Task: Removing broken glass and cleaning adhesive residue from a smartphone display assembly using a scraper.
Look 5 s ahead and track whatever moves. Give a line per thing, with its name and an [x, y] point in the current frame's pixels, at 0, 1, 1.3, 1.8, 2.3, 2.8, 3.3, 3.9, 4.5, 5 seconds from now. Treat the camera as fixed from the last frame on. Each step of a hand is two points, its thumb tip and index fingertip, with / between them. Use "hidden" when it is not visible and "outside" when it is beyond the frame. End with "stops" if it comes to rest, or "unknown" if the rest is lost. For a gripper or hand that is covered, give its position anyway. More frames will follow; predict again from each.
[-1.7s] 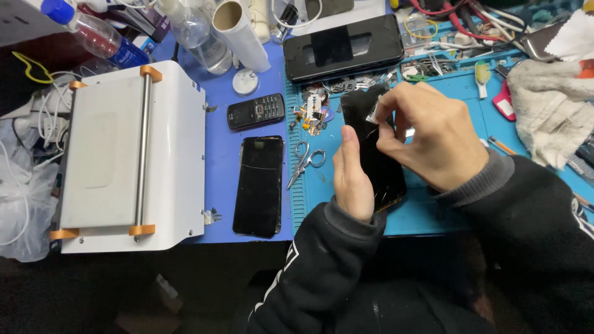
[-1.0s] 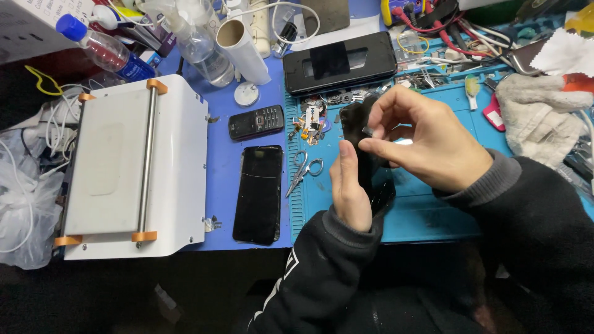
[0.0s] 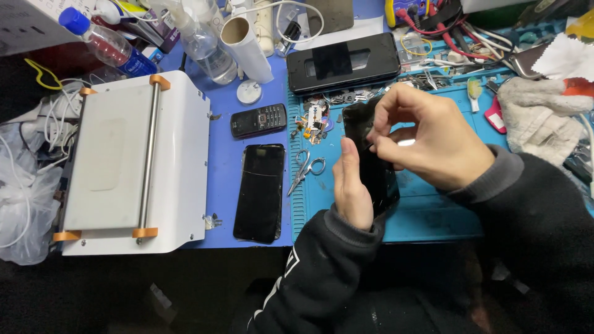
left hand: [341, 141]/[385, 137] [338, 140]/[374, 131] [336, 136]/[386, 136] [334, 140]/[369, 125] [333, 139]/[376, 126] [341, 139]/[378, 129] [344, 138]/[374, 130] [338, 139]/[377, 132] [336, 138]/[378, 128] [338, 139]/[382, 136]
right hand: [380, 143]/[386, 126] [369, 146]/[374, 129] [378, 140]/[378, 127] [371, 154]/[370, 125] [359, 145]/[367, 124] [369, 146]/[377, 129] [371, 140]/[382, 119] [359, 147]/[365, 119] [368, 151]/[374, 133] [370, 139]/[377, 121]

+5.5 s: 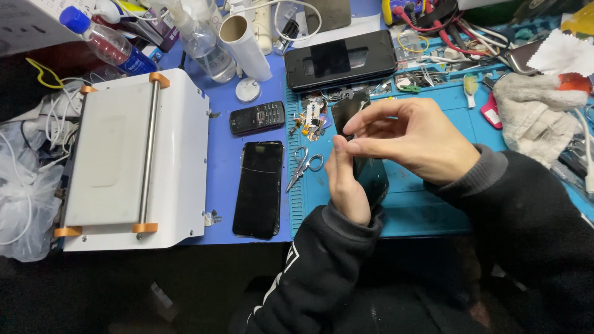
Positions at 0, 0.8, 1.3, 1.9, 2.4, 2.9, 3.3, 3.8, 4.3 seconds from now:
left hand: [334, 140]/[365, 133] [334, 136]/[374, 130] [335, 135]/[371, 124] [336, 136]/[374, 133] [331, 138]/[361, 126] [331, 133]/[389, 124] [335, 139]/[368, 132] [350, 140]/[364, 111] [349, 137]/[356, 104]
right hand: [356, 143]/[349, 133] [359, 143]/[369, 121] [364, 140]/[371, 120] [359, 147]/[364, 120] [354, 152]/[359, 132] [363, 150]/[363, 129] [355, 155]/[357, 126] [367, 148]/[370, 122] [368, 143]/[376, 125]

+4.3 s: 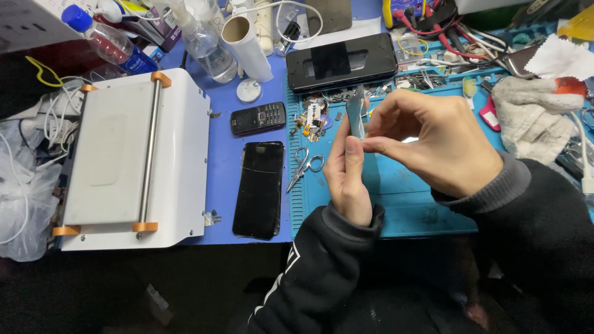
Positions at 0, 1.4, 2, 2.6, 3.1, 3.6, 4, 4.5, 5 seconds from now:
cracked black smartphone display assembly: [363, 150] [372, 154] [370, 154] [368, 163] [377, 170] [384, 173] stops
left hand: [350, 138]/[357, 105] [337, 133]/[383, 124] [332, 135]/[379, 131] [324, 141]/[343, 103] [332, 134]/[362, 103] [344, 132]/[370, 105] [357, 132]/[384, 108] [349, 130]/[375, 105] [343, 132]/[372, 105]
right hand: [370, 143]/[377, 125] [361, 140]/[370, 125] [363, 147]/[365, 129] [357, 165]/[357, 136] [363, 164]/[361, 150] [375, 160]/[379, 152] [379, 161]/[373, 139] [375, 156]/[371, 144] [370, 165]/[369, 153]

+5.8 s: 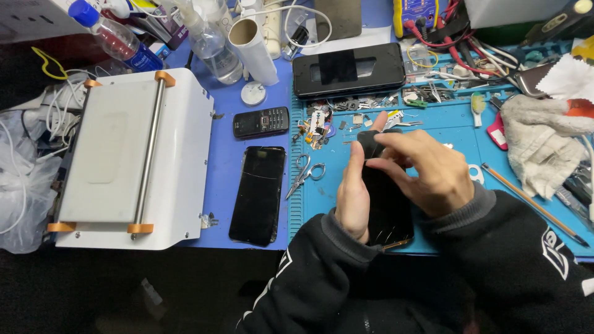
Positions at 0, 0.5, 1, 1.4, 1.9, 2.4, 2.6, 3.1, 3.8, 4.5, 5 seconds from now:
cracked black smartphone display assembly: [385, 189] [382, 188] [379, 185] [375, 183] [373, 183] [376, 184] [376, 183] [377, 182] stops
left hand: [352, 140]/[383, 116] [343, 143]/[374, 117] [340, 140]/[370, 114] [333, 140]/[367, 110] [334, 146]/[364, 110] [342, 146]/[372, 113] [341, 146]/[372, 116] [340, 145]/[376, 117] [346, 142]/[383, 119] [349, 141]/[387, 118] [344, 138]/[381, 116]
right hand: [375, 164]/[385, 144] [371, 171]/[371, 163] [371, 178]/[365, 167] [380, 168]/[385, 157] [409, 150]/[409, 139] [387, 167]/[376, 150] [391, 168]/[372, 151] [385, 170]/[380, 161] [396, 179]/[392, 166] [399, 171]/[379, 153] [398, 172]/[384, 160]

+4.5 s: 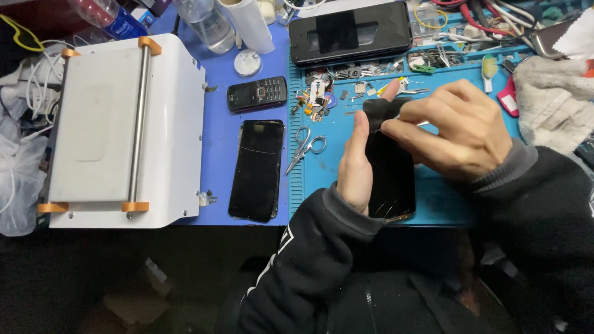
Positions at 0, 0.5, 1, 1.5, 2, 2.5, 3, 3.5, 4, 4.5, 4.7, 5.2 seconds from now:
left hand: [354, 111]/[395, 84] [350, 108]/[390, 83] [362, 111]/[401, 89] [359, 109]/[398, 85] [360, 109]/[403, 86] [366, 111]/[411, 103] [363, 105]/[403, 84] [362, 107]/[404, 86] [357, 108]/[399, 87] [364, 108]/[411, 100] [359, 111]/[408, 117] [361, 109]/[403, 89]
right hand: [408, 142]/[387, 123] [407, 144]/[393, 130] [388, 141]/[383, 114] [394, 137]/[386, 123] [402, 132]/[397, 117] [395, 134]/[389, 113] [400, 129]/[394, 117] [402, 133]/[397, 120] [407, 132]/[392, 113] [401, 127]/[391, 111] [402, 120]/[402, 103] [395, 125]/[398, 112]

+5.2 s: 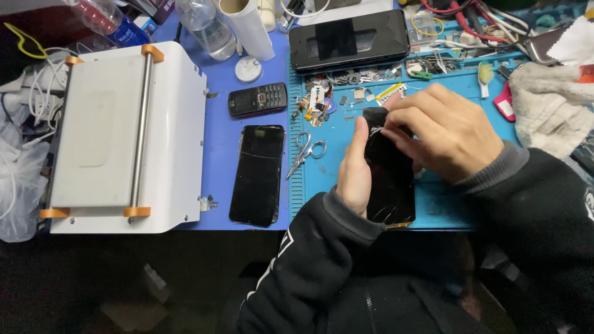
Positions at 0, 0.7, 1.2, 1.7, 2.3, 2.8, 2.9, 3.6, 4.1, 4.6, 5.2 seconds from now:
left hand: [358, 117]/[399, 98] [359, 118]/[401, 97] [364, 119]/[410, 131] [363, 117]/[404, 97] [362, 117]/[402, 98] [365, 118]/[414, 124] [368, 119]/[417, 131] [362, 115]/[405, 103] [362, 122]/[412, 129] [364, 127]/[407, 146] [364, 123]/[411, 131]
right hand: [391, 133]/[394, 120] [393, 142]/[383, 125] [395, 134]/[395, 120] [400, 143]/[391, 131] [410, 137]/[398, 136] [398, 139]/[395, 122] [398, 141]/[397, 123] [395, 137]/[385, 128] [395, 141]/[392, 131] [388, 137]/[393, 126] [394, 141]/[386, 130]

